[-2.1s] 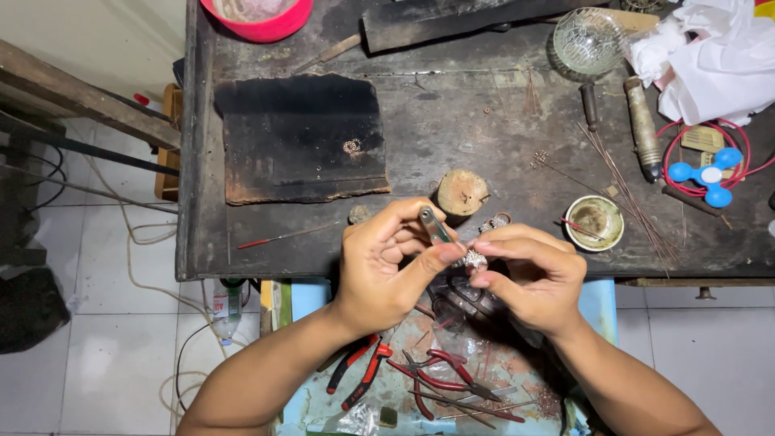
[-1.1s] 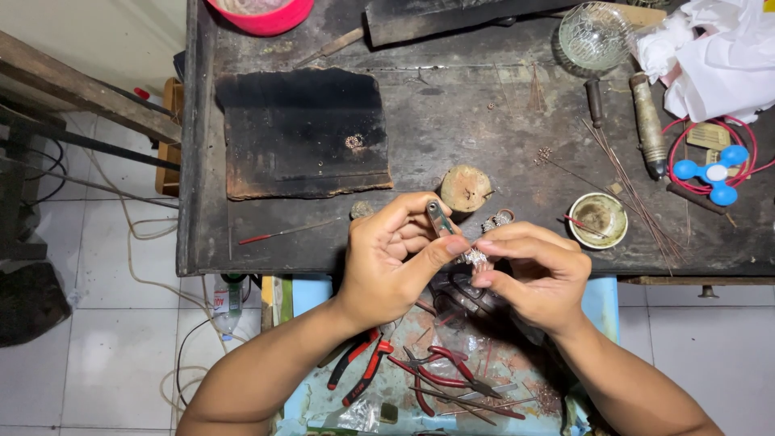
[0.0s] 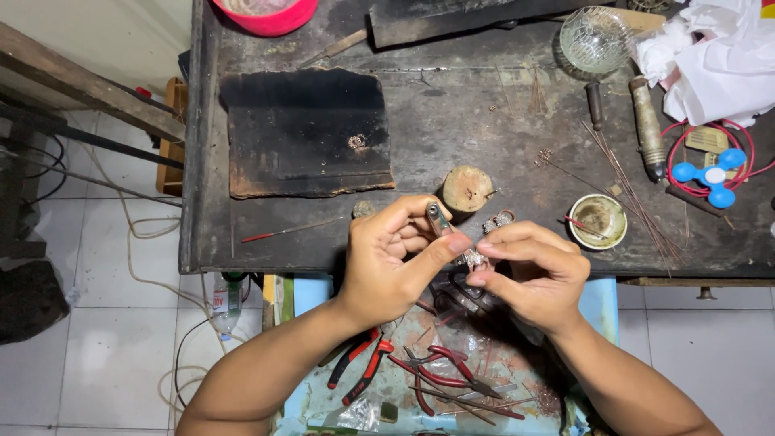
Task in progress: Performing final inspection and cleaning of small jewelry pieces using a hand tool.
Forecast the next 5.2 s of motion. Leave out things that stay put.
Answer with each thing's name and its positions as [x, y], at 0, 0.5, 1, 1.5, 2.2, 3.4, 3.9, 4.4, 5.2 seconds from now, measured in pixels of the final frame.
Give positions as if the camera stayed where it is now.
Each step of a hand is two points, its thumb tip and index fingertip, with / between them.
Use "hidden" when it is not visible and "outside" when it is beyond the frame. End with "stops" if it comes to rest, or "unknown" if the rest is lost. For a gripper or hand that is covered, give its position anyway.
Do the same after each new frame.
right hand: [467, 274]/[481, 250] [468, 273]/[486, 253] [465, 273]/[480, 258] [468, 266]/[484, 256] [467, 261]/[483, 252] [468, 258]/[479, 247] [468, 263]/[485, 246] stops

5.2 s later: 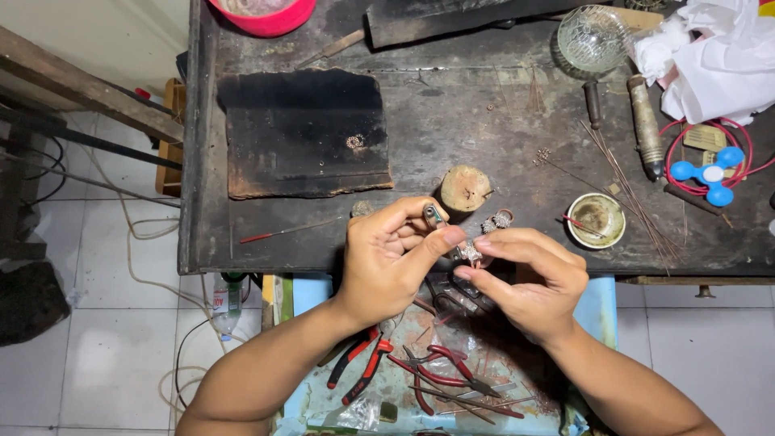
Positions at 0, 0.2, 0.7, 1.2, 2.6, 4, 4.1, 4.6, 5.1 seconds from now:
left hand: [457, 227]/[448, 220] [455, 225]/[448, 222] [465, 235]/[449, 216] [463, 233]/[451, 214] [457, 226]/[449, 213] [464, 245]/[451, 212] [464, 244]/[451, 213] [470, 252]/[453, 216] [472, 253]/[458, 220]
right hand: [463, 265]/[481, 249] [461, 269]/[479, 252] [459, 264]/[480, 246] [460, 265]/[481, 248] [461, 274]/[485, 255] [476, 256]/[486, 243] [477, 256]/[487, 243] [478, 259]/[486, 248] [474, 262]/[484, 253]

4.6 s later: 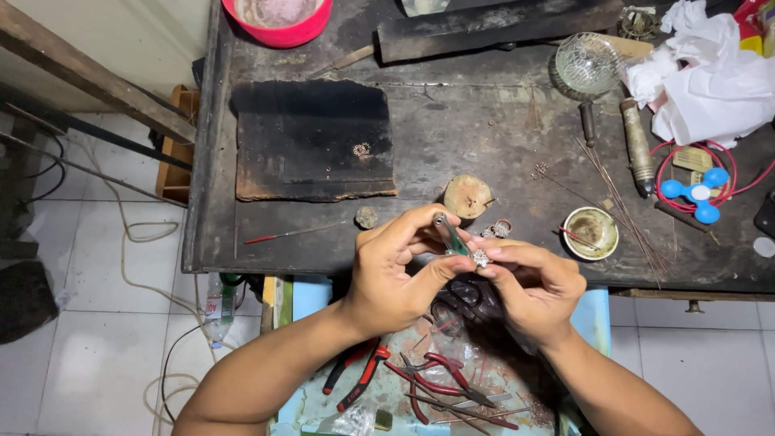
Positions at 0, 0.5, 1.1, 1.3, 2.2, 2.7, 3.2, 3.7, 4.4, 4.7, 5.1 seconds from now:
ornate copper ring: [480, 258] [479, 259] [476, 261] [473, 265] [478, 263] [477, 261] [469, 266] [475, 264] [474, 267] [467, 268] [471, 261]
left hand: [472, 256]/[457, 222] [474, 257]/[461, 225] [470, 250]/[458, 228] [474, 248]/[461, 239] [471, 249]/[458, 228] [473, 252]/[460, 232] [469, 241]/[456, 237] [471, 251]/[461, 232] [473, 252]/[462, 233] [468, 243]/[458, 242] [468, 246]/[458, 227]
right hand: [478, 266]/[486, 256] [474, 268]/[483, 260] [475, 270]/[485, 264] [472, 270]/[480, 264] [470, 270]/[481, 264] [471, 270]/[485, 266] [465, 273]/[477, 269] [470, 270]/[484, 264] [470, 273]/[481, 267] [464, 274]/[475, 269] [466, 270]/[480, 262]

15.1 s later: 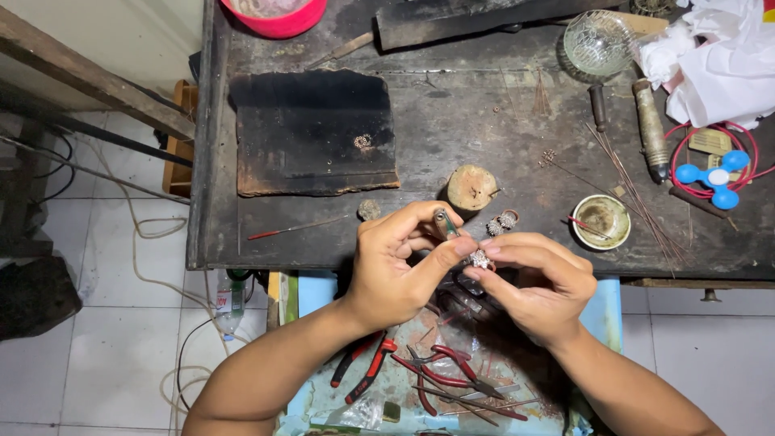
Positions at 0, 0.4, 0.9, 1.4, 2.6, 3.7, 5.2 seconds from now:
left hand: [470, 239]/[460, 223] [474, 245]/[463, 223] [476, 246]/[463, 225] [472, 240]/[462, 236] [475, 245]/[462, 224] [476, 246]/[463, 227] [472, 240]/[461, 241]
right hand: [471, 266]/[490, 256] [476, 265]/[491, 255] [475, 265]/[491, 257] [470, 272]/[484, 263] [472, 270]/[489, 259] [468, 276]/[489, 261] [461, 282]/[482, 270]

